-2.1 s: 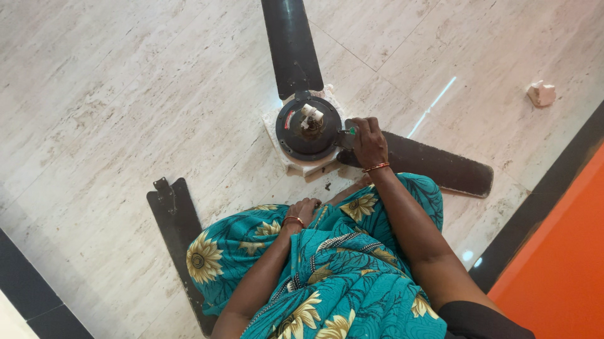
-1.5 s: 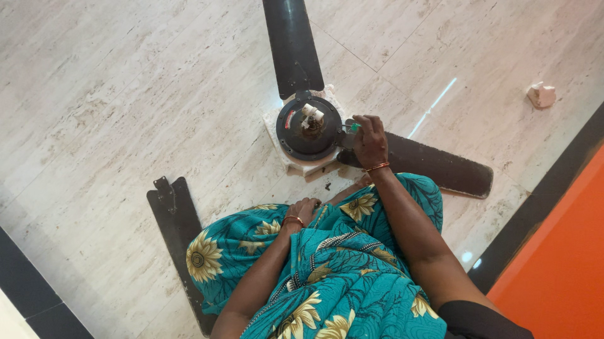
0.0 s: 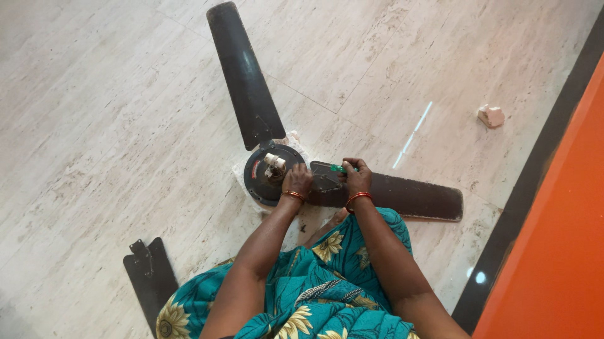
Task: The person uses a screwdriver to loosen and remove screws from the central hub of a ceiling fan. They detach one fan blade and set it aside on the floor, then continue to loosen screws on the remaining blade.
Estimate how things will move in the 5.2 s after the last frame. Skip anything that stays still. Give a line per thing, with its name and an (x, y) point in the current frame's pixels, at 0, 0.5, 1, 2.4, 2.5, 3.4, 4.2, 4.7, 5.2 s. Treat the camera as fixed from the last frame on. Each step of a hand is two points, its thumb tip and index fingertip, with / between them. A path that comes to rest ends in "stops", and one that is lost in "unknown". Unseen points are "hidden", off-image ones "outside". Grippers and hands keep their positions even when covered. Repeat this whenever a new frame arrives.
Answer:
left hand: (306, 174)/(305, 172) (304, 172)/(304, 170) (303, 171)/(303, 170) (302, 173)/(302, 172) (301, 172)/(302, 170) (305, 174)/(304, 173) (304, 171)/(303, 170) (305, 173)/(304, 172) (312, 186)/(308, 179)

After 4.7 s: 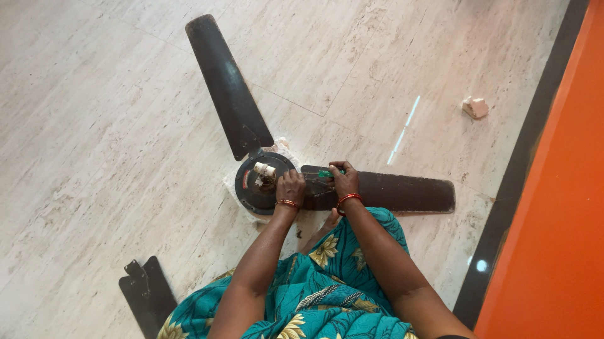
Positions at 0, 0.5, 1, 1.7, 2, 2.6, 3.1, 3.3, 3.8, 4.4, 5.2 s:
green-handled screwdriver: (325, 173) (327, 173) (333, 173) (330, 172) (330, 169) (315, 206) (313, 212) (313, 213) (311, 212) (315, 211) (316, 230)
black fan blade: (381, 191) (384, 192) (386, 193) (385, 191) (388, 188) (361, 141) (94, 143) outside outside (157, 335) outside
left hand: (297, 179)/(297, 178) (305, 192)/(301, 185) (290, 236)/(286, 233) (315, 208)/(313, 209) (318, 197)/(319, 199) (298, 157)/(301, 154) (73, 247)/(65, 236) outside (70, 337)/outside (142, 301)/(135, 292) (184, 236)/(176, 229)
right hand: (331, 165)/(330, 164) (334, 165)/(334, 164) (340, 165)/(339, 164) (337, 163)/(337, 162) (337, 161)/(336, 160) (313, 193)/(308, 191) (310, 200)/(306, 197) (310, 200)/(307, 197) (309, 200)/(306, 197) (312, 198)/(312, 196) (302, 209)/(303, 204)

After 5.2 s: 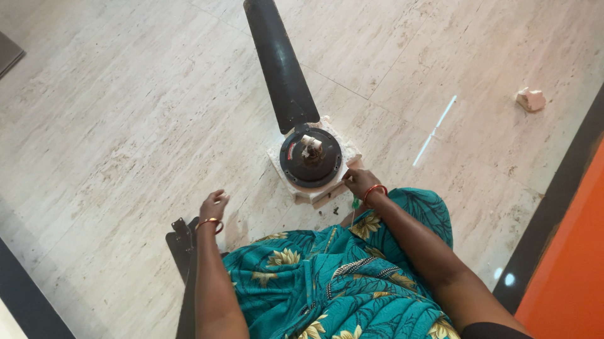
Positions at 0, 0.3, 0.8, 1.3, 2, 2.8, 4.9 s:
green-handled screwdriver: (356, 203) (359, 204) (361, 191) (351, 182) (350, 180) (350, 179) (329, 187)
left hand: (230, 195)/(222, 189) (301, 208)/(289, 198) (323, 224)/(335, 204) (346, 211)/(356, 193) (349, 208)/(357, 194) (363, 196)/(372, 187) unknown
right hand: (344, 181)/(344, 177) (346, 184)/(359, 175) (351, 164)/(357, 161) (341, 155)/(343, 155) (340, 152)/(342, 153) (340, 152)/(341, 151) (312, 167)/(315, 155)

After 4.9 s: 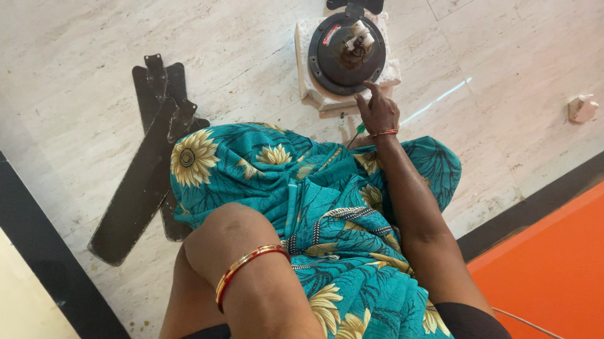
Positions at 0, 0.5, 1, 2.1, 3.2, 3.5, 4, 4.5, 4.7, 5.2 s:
green-handled screwdriver: (361, 128) (361, 126) (360, 125) (362, 138) (370, 117) (377, 108) (444, 131) (442, 128) (439, 125) (392, 145)
black ceiling fan motor hub: (346, 53) (346, 53) (346, 53) (361, 50) (367, 40) (365, 50) (384, 61) stops
white foam block: (343, 68) (343, 68) (343, 68) (359, 65) (361, 53) (355, 59) (372, 68) stops
right hand: (356, 96)/(365, 84) (359, 93)/(367, 81) (358, 91)/(369, 78) (367, 105)/(393, 92) (379, 94)/(389, 77) (386, 84)/(405, 57) (471, 97)/(473, 87) (467, 97)/(466, 91) (464, 97)/(463, 93) (395, 123)/(405, 109)

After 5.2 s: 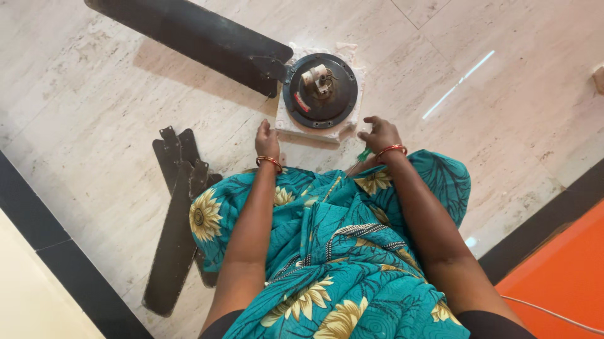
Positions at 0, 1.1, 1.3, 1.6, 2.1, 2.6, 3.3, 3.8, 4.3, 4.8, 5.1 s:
green-handled screwdriver: (364, 154) (367, 132) (358, 141) (333, 146) (326, 107) (322, 85) (318, 86) (317, 85) (316, 84) hidden hidden
black ceiling fan motor hub: (320, 90) (337, 93) stops
white foam block: (319, 97) (335, 101) stops
left hand: (278, 126)/(269, 115) (313, 154)/(307, 140) (319, 151)/(312, 145) (313, 159)/(318, 156) (299, 132)/(303, 130) (274, 117)/(278, 117) (269, 115)/(274, 111) (269, 115)/(274, 110) (269, 115)/(275, 111) (270, 115)/(270, 111) (267, 115)/(257, 114)
right hand: (361, 134)/(368, 119) (373, 103)/(375, 105) (360, 113)/(362, 115) (334, 122)/(336, 122) (331, 103)/(334, 91) (322, 85)/(328, 74) (317, 84)/(325, 73) (314, 83)/(322, 72) (313, 83)/(318, 69) (312, 82)/(315, 81) (309, 85)/(313, 78)

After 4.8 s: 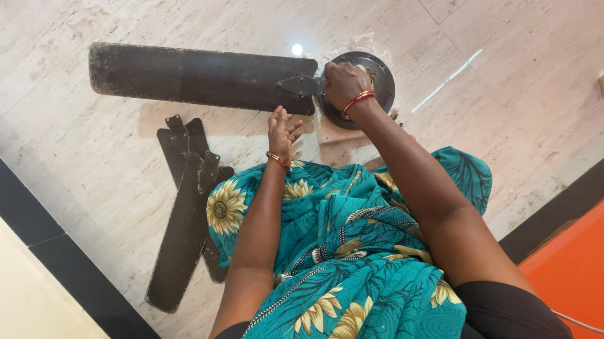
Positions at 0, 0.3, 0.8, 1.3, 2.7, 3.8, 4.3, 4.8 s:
left hand: (282, 112)/(280, 107) (280, 112)/(267, 110) stops
right hand: (328, 80)/(331, 78) (325, 82)/(329, 76) (328, 88)/(329, 85) (329, 83)/(338, 81) (341, 92)/(339, 90) (335, 89)/(336, 83) (330, 87)/(332, 85) (327, 90)/(330, 86)

